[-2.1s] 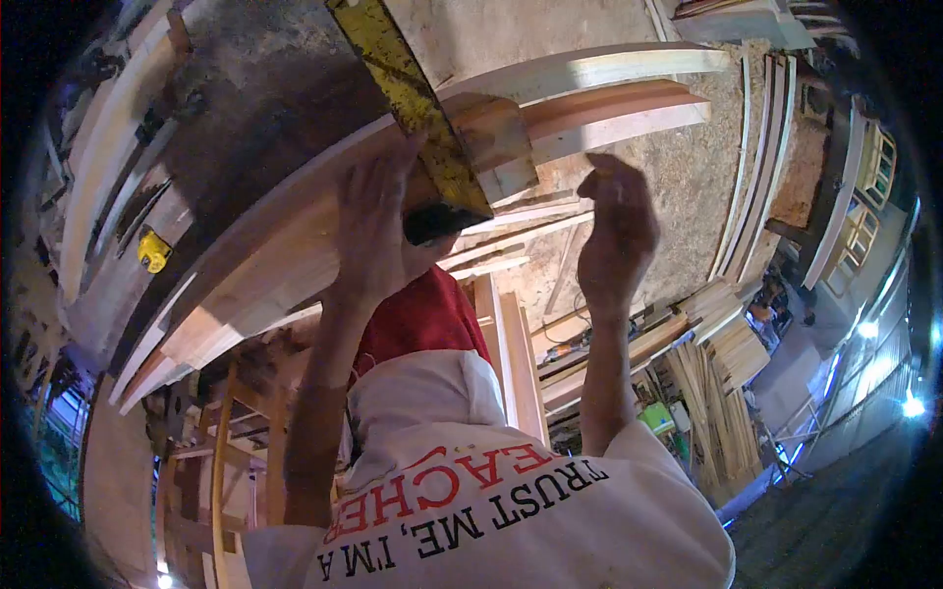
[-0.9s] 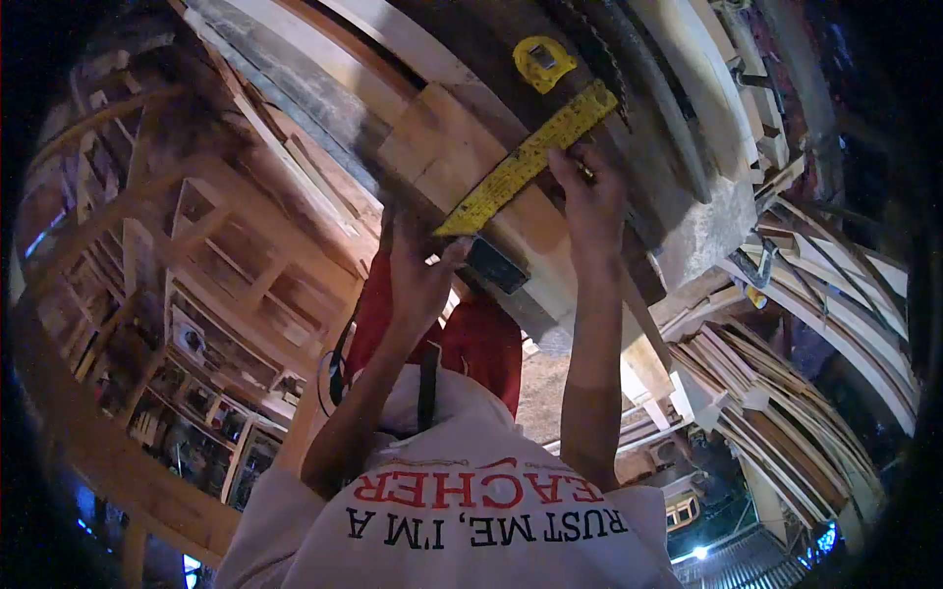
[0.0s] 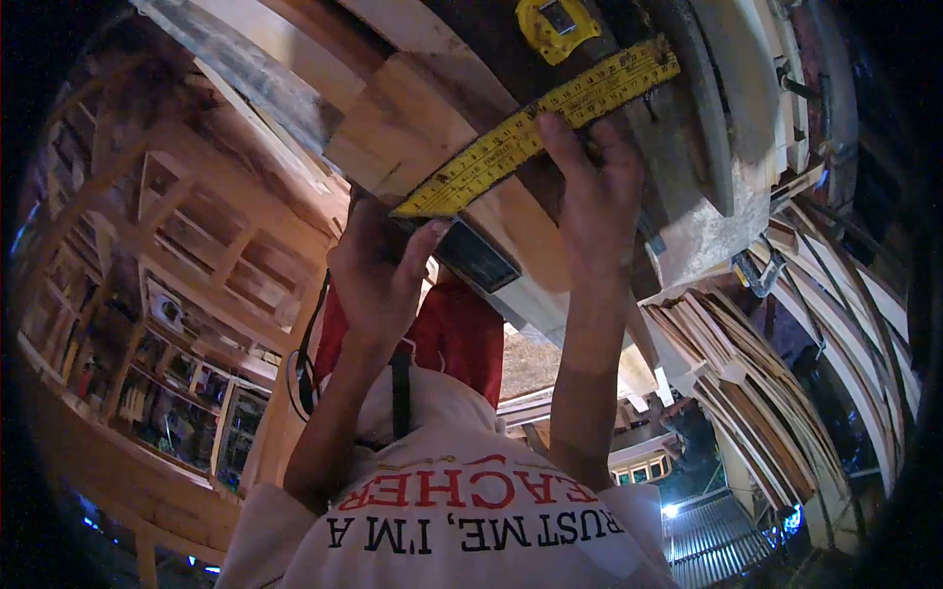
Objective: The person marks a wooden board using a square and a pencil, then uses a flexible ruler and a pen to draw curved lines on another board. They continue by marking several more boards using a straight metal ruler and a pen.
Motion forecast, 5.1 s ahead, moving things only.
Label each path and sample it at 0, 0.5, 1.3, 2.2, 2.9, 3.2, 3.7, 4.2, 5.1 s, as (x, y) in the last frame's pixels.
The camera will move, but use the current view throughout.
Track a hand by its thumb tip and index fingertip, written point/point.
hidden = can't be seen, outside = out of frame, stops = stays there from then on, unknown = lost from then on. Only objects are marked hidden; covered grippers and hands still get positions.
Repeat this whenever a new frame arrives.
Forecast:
yellow try square with black handle: (504, 150) (500, 144) (495, 145) (484, 155) (483, 155) (487, 153) (493, 149) (495, 148) (488, 153)
short yellow pencil: hidden hidden hidden (479, 104) (503, 93) (525, 65) (506, 77) (512, 76) (490, 93)
left hand: (436, 216)/(417, 218) (426, 211)/(410, 209) (429, 213)/(411, 198) (443, 214)/(407, 190) stops
right hand: (542, 122)/(544, 109) (542, 113)/(541, 112) (550, 114)/(541, 111) (473, 105)/(476, 85) (515, 91)/(507, 70) (518, 88)/(516, 60) (511, 79)/(503, 64) (518, 86)/(511, 51) (500, 122)/(477, 84)

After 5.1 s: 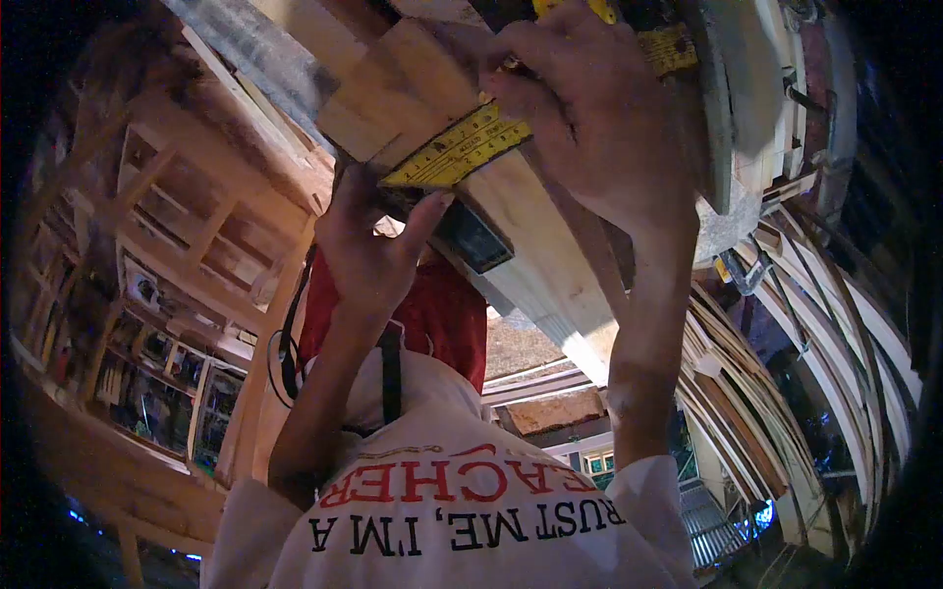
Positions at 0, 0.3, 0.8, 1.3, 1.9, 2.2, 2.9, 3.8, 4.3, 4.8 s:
yellow try square with black handle: (492, 130) (488, 131) (470, 142) (465, 141) (430, 169) (429, 165) (608, 419) (660, 494) (639, 366) (642, 457)
short yellow pencil: (508, 65) (513, 69) (495, 82) (530, 71) (477, 105) (497, 87) hidden hidden hidden hidden
left hand: (441, 193)/(406, 159) (437, 192)/(405, 162) (441, 193)/(402, 161) (445, 192)/(402, 162) (443, 191)/(397, 164) (446, 192)/(400, 161) (528, 420)/(547, 416) (630, 309)/(656, 274) (623, 237)/(644, 205) (650, 246)/(662, 224)
right hand: (516, 96)/(494, 54) (489, 97)/(469, 53) (493, 96)/(454, 44) (467, 117)/(417, 64) (418, 124)/(415, 93) (429, 122)/(428, 92) (602, 400)/(599, 368) (621, 387)/(634, 379) (631, 258)/(643, 242) (583, 362)/(607, 352)

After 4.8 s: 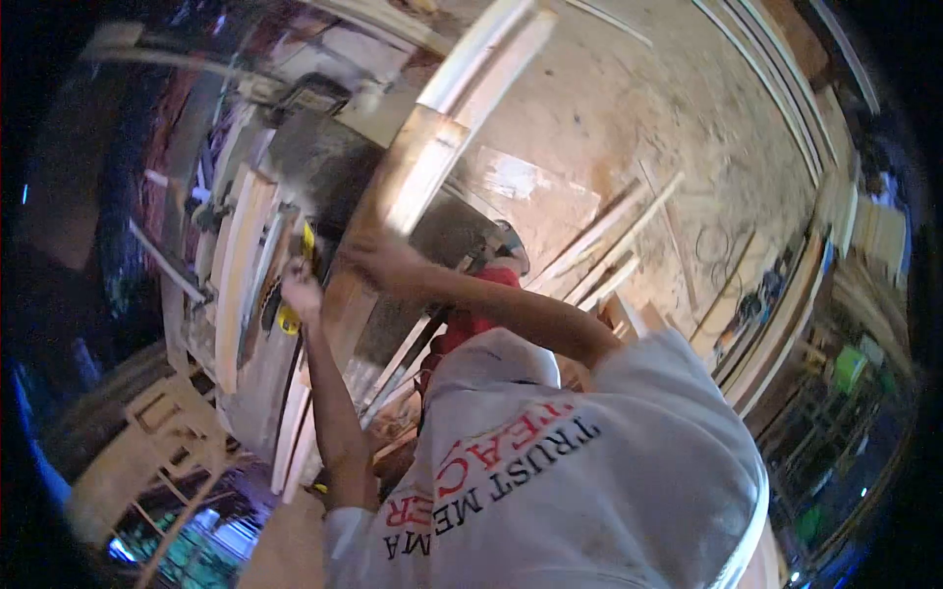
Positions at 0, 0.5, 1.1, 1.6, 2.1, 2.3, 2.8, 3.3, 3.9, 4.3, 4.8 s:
short yellow pencil: hidden hidden hidden (474, 130) (476, 131) (512, 124) (634, 150) (620, 191) (477, 139) hidden hidden
steel ruler: hidden hidden hidden hidden hidden hidden hidden hidden (297, 178) (468, 171) (493, 193)
left hand: (308, 260)/(300, 259) (363, 200)/(356, 191) (358, 180)/(323, 184) unknown
right hand: (361, 267)/(349, 251) (636, 385)/(639, 387) (557, 194)/(555, 197) unknown

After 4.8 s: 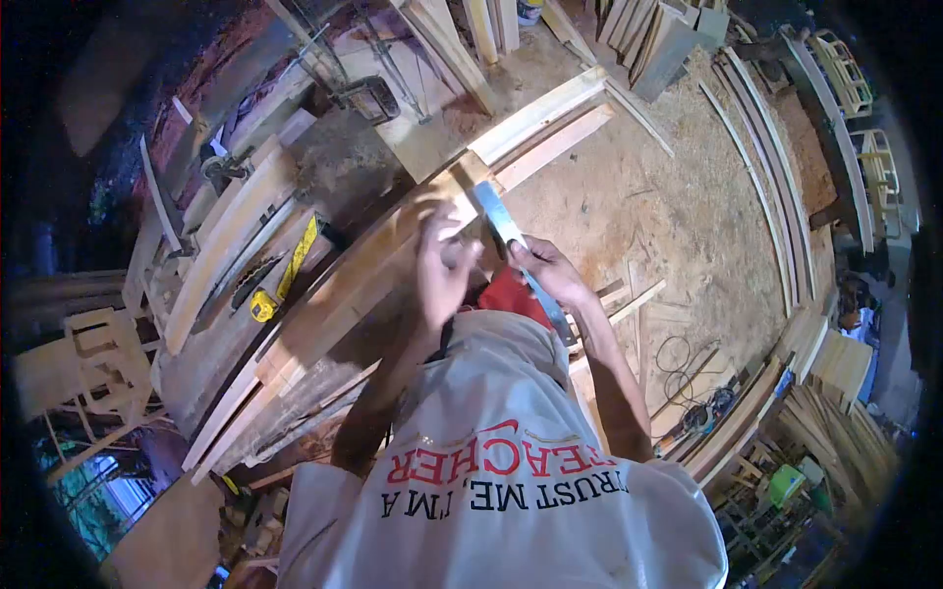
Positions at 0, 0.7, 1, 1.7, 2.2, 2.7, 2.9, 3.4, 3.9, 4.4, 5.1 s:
steel ruler: (520, 258) (498, 224) (397, 139) (342, 242) (402, 186) (434, 110) (447, 98) (454, 113) (453, 116) (460, 110) (460, 106)
left hand: (473, 242)/(464, 209) (455, 198)/(460, 187) (402, 113)/(414, 127) (416, 235)/(392, 210) (447, 187)/(431, 160) (486, 155)/(487, 126) (494, 149)/(497, 124) (471, 134)/(470, 135) (473, 137)/(471, 139) (487, 138)/(484, 131) (491, 137)/(484, 132)
right hand: (513, 240)/(511, 257) (499, 230)/(499, 242) (524, 187)/(515, 190) (474, 198)/(474, 215) (513, 192)/(509, 208) (503, 161)/(504, 168) (501, 156)/(508, 167) (500, 156)/(504, 163) (503, 162)/(505, 163) (507, 155)/(507, 157) (509, 157)/(510, 159)

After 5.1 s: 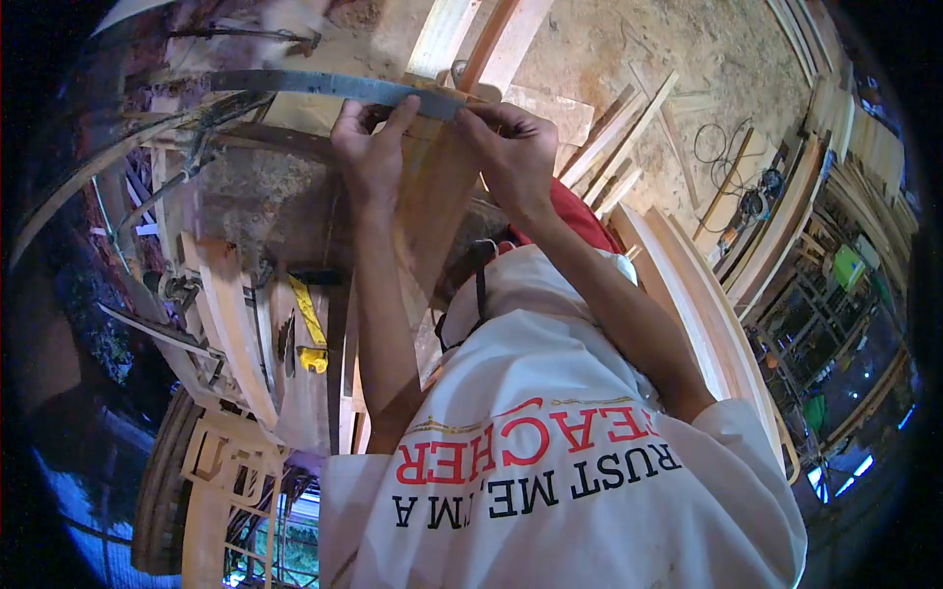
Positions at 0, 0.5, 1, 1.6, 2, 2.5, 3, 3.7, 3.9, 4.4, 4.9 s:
short yellow pencil: hidden hidden (519, 80) (477, 85) (469, 87) (465, 86) (463, 82) (462, 87) (460, 86) (462, 85) (469, 117)
steel ruler: (333, 84) (333, 85) (330, 84) (328, 85) (326, 85) (325, 84) (328, 85) (323, 84) (322, 84) (324, 84) (329, 113)
left hand: (414, 94)/(397, 89) (415, 96)/(398, 89) (423, 98)/(398, 88) (420, 98)/(397, 90) (420, 100)/(395, 94) (418, 99)/(392, 94) (418, 99)/(393, 97) (420, 100)/(390, 95) (420, 99)/(390, 96) (419, 100)/(389, 100) (405, 123)/(379, 111)
right hand: (464, 114)/(464, 109) (460, 113)/(462, 108) (514, 93)/(513, 81) (455, 87)/(454, 86) (446, 94)/(448, 89) (442, 91)/(449, 86) (444, 92)/(452, 88) (443, 89)/(446, 83) (443, 89)/(448, 84) (443, 89)/(448, 83) (515, 85)/(506, 85)

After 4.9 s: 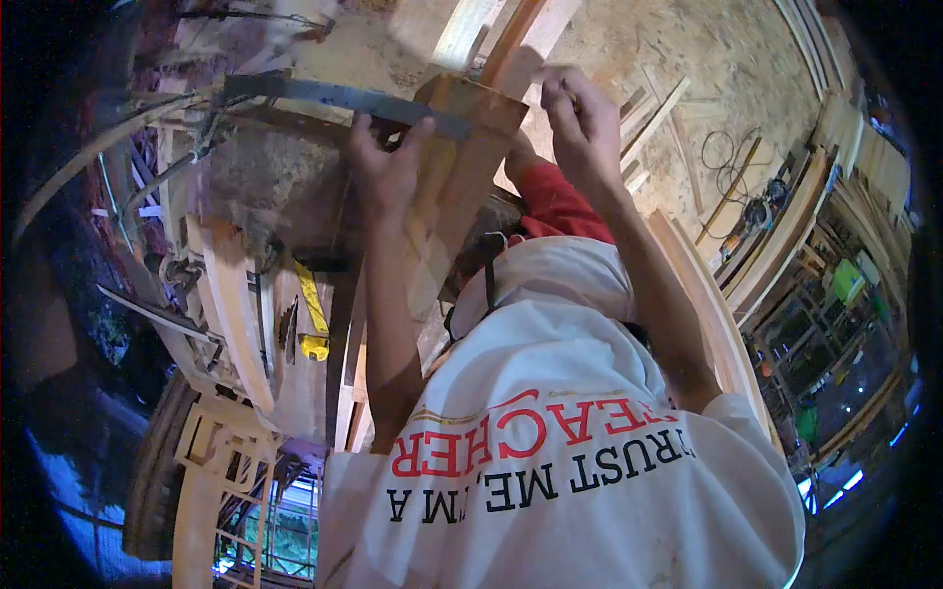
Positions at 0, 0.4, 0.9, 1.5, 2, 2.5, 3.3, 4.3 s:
short yellow pencil: (495, 112) (499, 138) (492, 137) (490, 136) (490, 114) (474, 106) (473, 106) hidden
steel ruler: (351, 99) (345, 112) (350, 106) (352, 107) (344, 104) (342, 104) (340, 103) (446, 92)
left hand: (428, 114)/(401, 100) (430, 122)/(402, 112) (434, 123)/(404, 114) (437, 124)/(406, 116) (433, 125)/(402, 116) (433, 126)/(399, 115) (434, 124)/(399, 112) (446, 198)/(429, 158)
right hand: (543, 84)/(534, 83) (503, 159)/(493, 137) (494, 161)/(479, 135) (496, 162)/(477, 135) (468, 112)/(470, 105) (462, 114)/(458, 106) (456, 107)/(457, 101) (551, 36)/(529, 35)

